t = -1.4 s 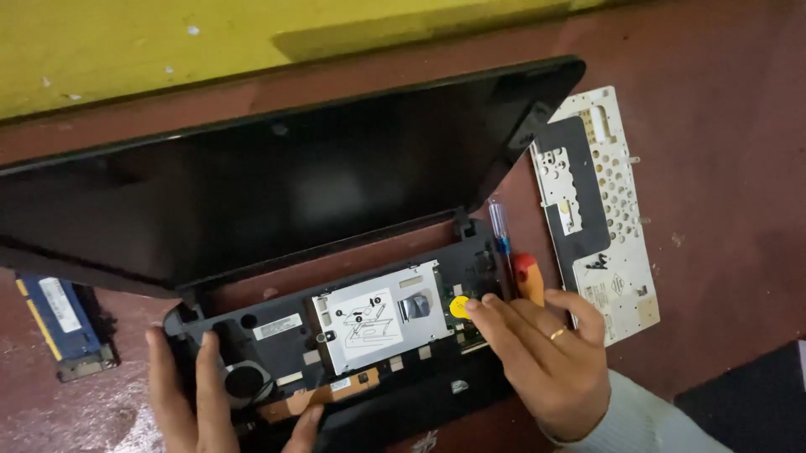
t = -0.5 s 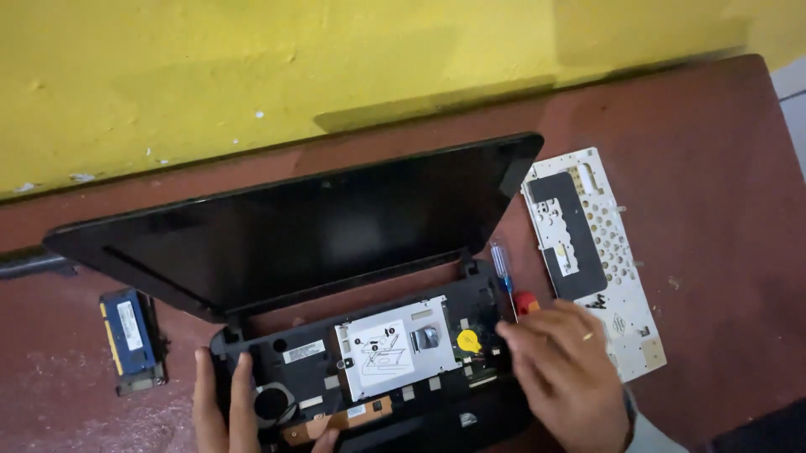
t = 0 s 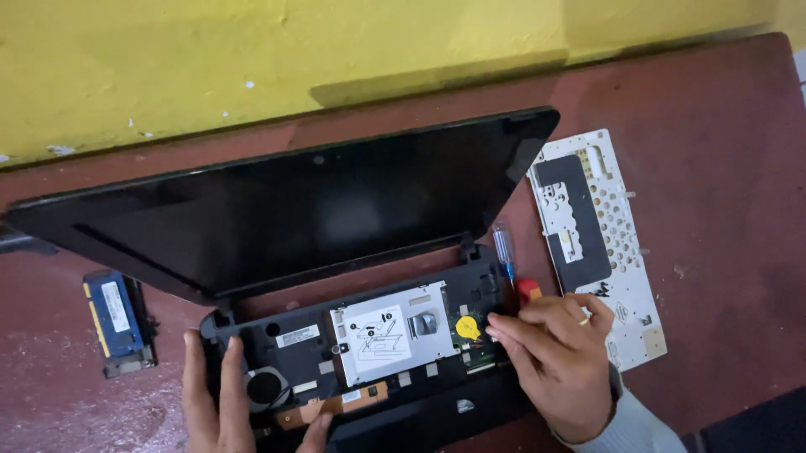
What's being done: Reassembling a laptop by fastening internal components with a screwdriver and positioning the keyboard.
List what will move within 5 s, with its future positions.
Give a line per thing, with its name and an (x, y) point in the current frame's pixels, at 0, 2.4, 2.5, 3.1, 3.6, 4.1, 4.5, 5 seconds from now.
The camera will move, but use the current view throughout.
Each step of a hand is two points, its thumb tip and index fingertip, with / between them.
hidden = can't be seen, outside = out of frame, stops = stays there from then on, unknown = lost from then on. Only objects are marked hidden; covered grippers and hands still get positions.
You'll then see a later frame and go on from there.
right hand: (496, 328)/(493, 318) (619, 314)/(624, 312) (629, 323)/(635, 321) (466, 373)/(463, 365) (467, 370)/(467, 367) (462, 404)/(465, 375) (580, 352)/(591, 324) (619, 300)/(607, 286)

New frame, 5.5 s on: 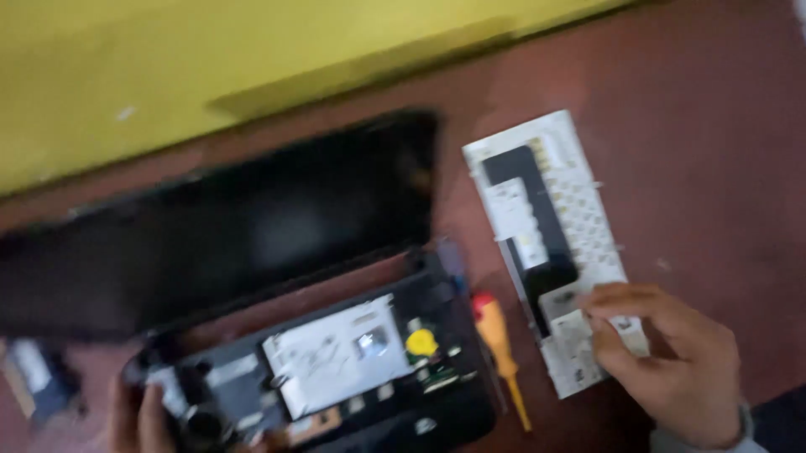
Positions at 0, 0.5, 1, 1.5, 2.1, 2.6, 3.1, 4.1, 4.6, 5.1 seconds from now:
left hand: (175, 396)/(153, 385) outside/(149, 437) outside outside outside unknown
right hand: (593, 323)/(591, 318) (365, 423)/(351, 405) (345, 423)/(335, 402) (349, 436)/(330, 430) (471, 400)/(470, 359) (583, 306)/(577, 290) (602, 300)/(600, 286) (270, 369)/(260, 386) (300, 403)/(268, 379) (302, 404)/(276, 367)

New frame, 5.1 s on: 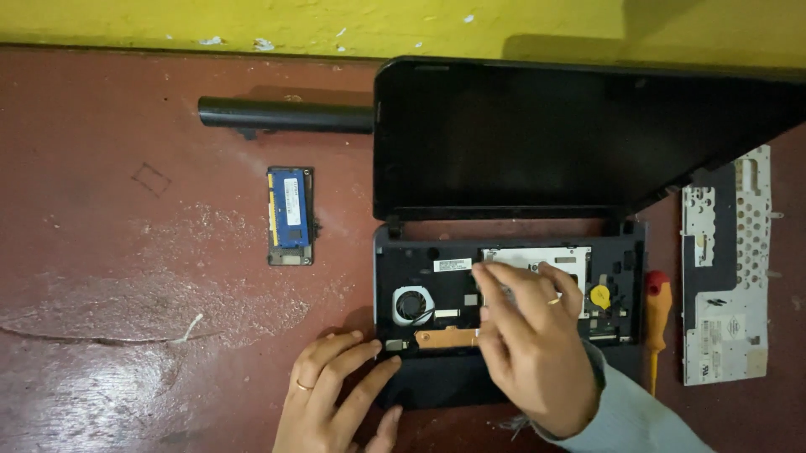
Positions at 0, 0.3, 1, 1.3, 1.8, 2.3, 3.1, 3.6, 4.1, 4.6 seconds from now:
left hand: (402, 402)/(398, 361) (416, 417)/(396, 352) unknown
right hand: (490, 311)/(479, 272) (718, 295)/(739, 257) (713, 307)/(714, 291) (725, 330)/(722, 332) (433, 299)/(425, 282) (406, 283)/(404, 279) (404, 295)/(402, 286) (513, 310)/(512, 258) (738, 321)/(745, 307) (744, 320)/(757, 318)

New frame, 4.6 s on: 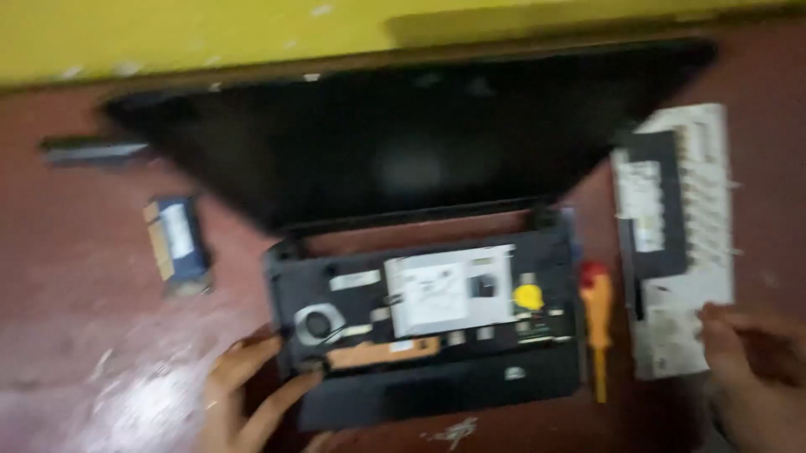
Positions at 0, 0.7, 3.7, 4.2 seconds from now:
left hand: (327, 412)/(314, 372) (289, 447)/(292, 425) (320, 432)/(312, 389) (297, 440)/(271, 409)
right hand: (701, 321)/(715, 318) (341, 359)/(342, 350) (543, 356)/(538, 335) (324, 377)/(320, 362)

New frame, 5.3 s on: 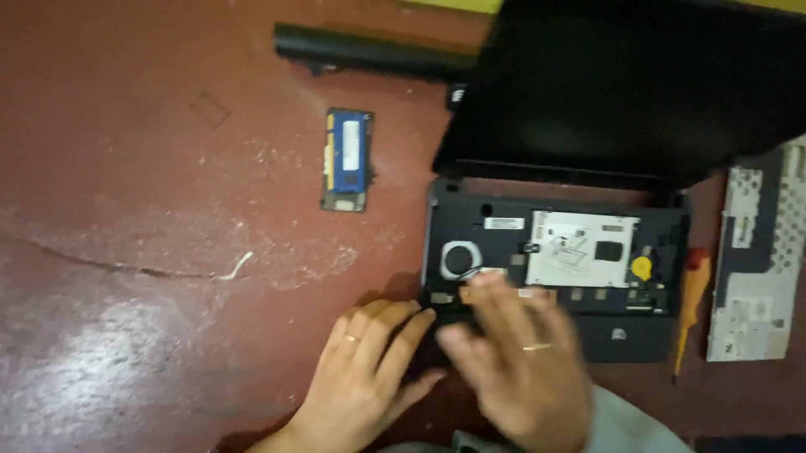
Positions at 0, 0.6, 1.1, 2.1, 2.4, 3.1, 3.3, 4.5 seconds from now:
orange screwdriver with red cap: (691, 297) (724, 300) (805, 373) (701, 351) (759, 344) (783, 351) (758, 344) (737, 348)
left hand: (443, 365)/(428, 314) (466, 354)/(421, 276) (565, 383)/(606, 335) (624, 379)/(651, 302) (733, 343)/(789, 337) (756, 358)/(770, 354) (749, 379)/outside (617, 285)/(647, 250)
right hand: (463, 343)/(448, 326) (714, 304)/(741, 265) (764, 363)/outside outside/(751, 382) (705, 383)/outside (756, 433)/outside (752, 390)/outside (710, 364)/(733, 316)

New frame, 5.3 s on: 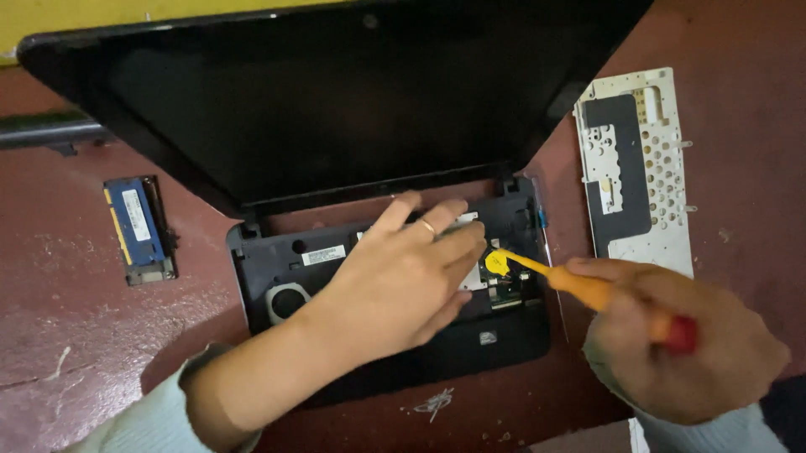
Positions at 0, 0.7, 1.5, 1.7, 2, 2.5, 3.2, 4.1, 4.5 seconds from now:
orange screwdriver with red cap: (594, 293) (542, 261) (557, 267) (552, 275) (552, 271) (555, 266) (679, 290) (611, 298) (596, 293)
left hand: (463, 294)/(472, 247) (543, 281)/(542, 275) (547, 299)/(541, 281) (541, 320)/(598, 217) (517, 260)/(535, 292) (533, 274)/(573, 254) (482, 294)/(499, 249) (496, 282)/(522, 246) (592, 308)/(591, 307)
right hand: (598, 288)/(579, 269) (612, 279)/(529, 242) (512, 344)/(587, 180) (533, 328)/(590, 276) (613, 307)/(527, 282) (598, 291)/(555, 233) (730, 301)/(756, 284) (624, 342)/(600, 328) (602, 325)/(578, 281)

